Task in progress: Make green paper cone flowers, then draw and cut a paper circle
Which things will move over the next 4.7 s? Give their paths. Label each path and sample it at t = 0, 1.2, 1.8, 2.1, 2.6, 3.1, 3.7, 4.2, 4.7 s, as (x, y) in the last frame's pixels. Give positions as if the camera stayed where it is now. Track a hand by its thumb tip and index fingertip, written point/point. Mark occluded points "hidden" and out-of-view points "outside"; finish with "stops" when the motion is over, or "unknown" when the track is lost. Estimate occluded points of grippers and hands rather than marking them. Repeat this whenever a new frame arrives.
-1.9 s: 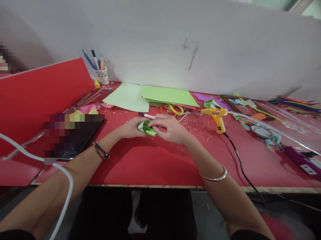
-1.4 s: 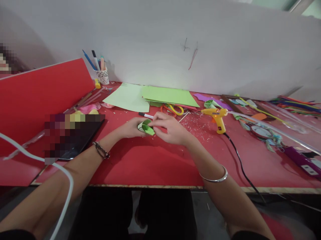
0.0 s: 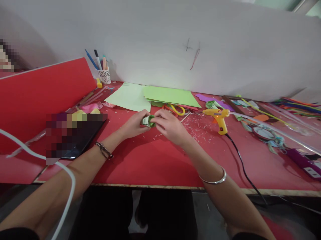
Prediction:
green paper cone flower with striped wrap: (147, 121) (147, 124) (147, 122) (148, 120) (147, 122) (154, 119) (158, 114) (156, 111) (154, 112)
left hand: (151, 127)/(150, 120) (153, 130)/(154, 125) (154, 129)/(151, 120) (152, 129)/(154, 116) (152, 129)/(155, 125) (155, 128)/(157, 118) (155, 123)/(155, 125) (151, 117)/(147, 128) (157, 126)/(156, 133)
right hand: (157, 124)/(150, 124) (153, 121)/(153, 121) (151, 124)/(149, 120) (152, 121)/(150, 113) (154, 122)/(149, 119) (160, 114)/(158, 112) (170, 106)/(164, 108) (172, 104)/(164, 105) (154, 116)/(154, 116)

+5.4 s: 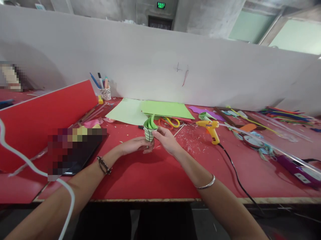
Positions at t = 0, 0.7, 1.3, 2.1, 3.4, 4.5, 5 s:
green paper cone flower with striped wrap: (149, 129) (156, 129) (153, 129) (155, 132) stops
left hand: (153, 143)/(149, 149) (153, 141)/(154, 133) (150, 133)/(149, 128) (149, 133)/(152, 127) (150, 136)/(151, 136) (149, 136)/(150, 134) (145, 134)/(148, 136)
right hand: (152, 132)/(148, 131) (150, 134)/(153, 129) (151, 137)/(152, 127) (149, 136)/(151, 133) (150, 139)/(152, 137) (149, 142)/(148, 136) (150, 140)/(149, 133)

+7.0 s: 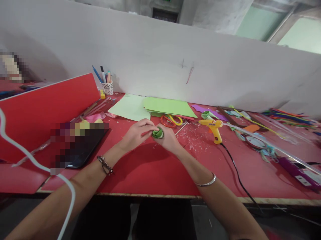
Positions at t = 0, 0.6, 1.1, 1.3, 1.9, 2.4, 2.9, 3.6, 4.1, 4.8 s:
green paper cone flower with striped wrap: (158, 133) (157, 134) (156, 135) (156, 136) (156, 138) (155, 136) (158, 134) (156, 127) stops
left hand: (152, 131)/(159, 130) (153, 129)/(156, 128) (153, 131)/(155, 131) (153, 131)/(155, 133) (154, 133)/(154, 134) (152, 131)/(153, 134) (151, 131)/(153, 133) (152, 128)/(153, 126) (151, 128)/(154, 125) (154, 131)/(156, 130)
right hand: (154, 137)/(154, 133) (155, 137)/(154, 133) (154, 139)/(152, 134) (154, 139)/(151, 136) (150, 144)/(149, 138) (150, 143)/(151, 142) (152, 141)/(152, 138) (154, 131)/(151, 125) (156, 128)/(153, 129) (157, 131)/(154, 127)

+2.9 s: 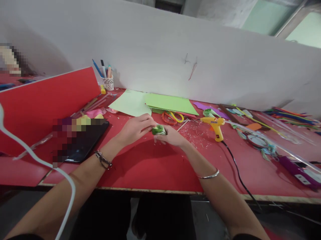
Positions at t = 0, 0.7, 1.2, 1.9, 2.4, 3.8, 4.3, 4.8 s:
green paper cone flower with striped wrap: (159, 131) (158, 123) (158, 123) (158, 123) (157, 123) (159, 125) (157, 123) (155, 125)
left hand: (152, 127)/(155, 129) (153, 124)/(154, 122) (152, 124)/(155, 121) (155, 127)/(158, 126) (156, 129)/(157, 129) (157, 130)/(159, 129) (156, 127)/(159, 125) (154, 123)/(155, 114)
right hand: (153, 138)/(153, 134) (155, 127)/(152, 122) (157, 124)/(154, 125) (158, 127)/(155, 123) (160, 127)/(161, 129) (160, 128)/(161, 130) (161, 126)/(163, 129) (154, 130)/(154, 119)

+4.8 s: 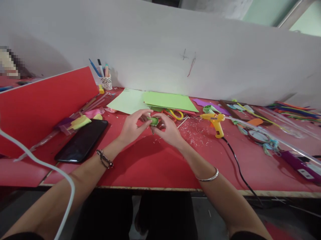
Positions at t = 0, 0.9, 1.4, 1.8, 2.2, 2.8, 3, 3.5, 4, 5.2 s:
green paper cone flower with striped wrap: (153, 123) (146, 126) (145, 123) (143, 122) (147, 122) (145, 126) (146, 125) (147, 128) (146, 127) (147, 124)
left hand: (152, 121)/(153, 112) (151, 132)/(149, 127) (148, 125)/(144, 122) (146, 125)/(145, 121) (149, 130)/(151, 120) (151, 134)/(151, 128) (151, 132)/(151, 127) (153, 139)/(153, 131) (153, 136)/(148, 134) (155, 131)/(151, 129)
right hand: (153, 128)/(153, 117) (152, 128)/(153, 129) (150, 126)/(150, 129) (147, 130)/(145, 131) (156, 127)/(154, 129) (154, 129)/(151, 129) (154, 127)/(152, 121) (155, 123)/(152, 121) (156, 122)/(151, 122) (153, 124)/(157, 128)

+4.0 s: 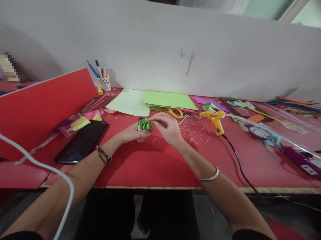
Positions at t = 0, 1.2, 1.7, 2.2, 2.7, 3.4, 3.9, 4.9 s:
left hand: (151, 136)/(147, 134) (153, 131)/(150, 129) (152, 134)/(152, 130) (153, 132)/(154, 127) (149, 130)/(150, 126) (153, 140)/(151, 136) (152, 142)/(146, 138) (152, 142)/(146, 140)
right hand: (154, 122)/(149, 121) (152, 123)/(155, 127) (152, 123)/(154, 124) (154, 125)/(154, 124) (151, 127)/(148, 127) (150, 132)/(148, 130) (150, 128)/(149, 129) (151, 132)/(149, 134)

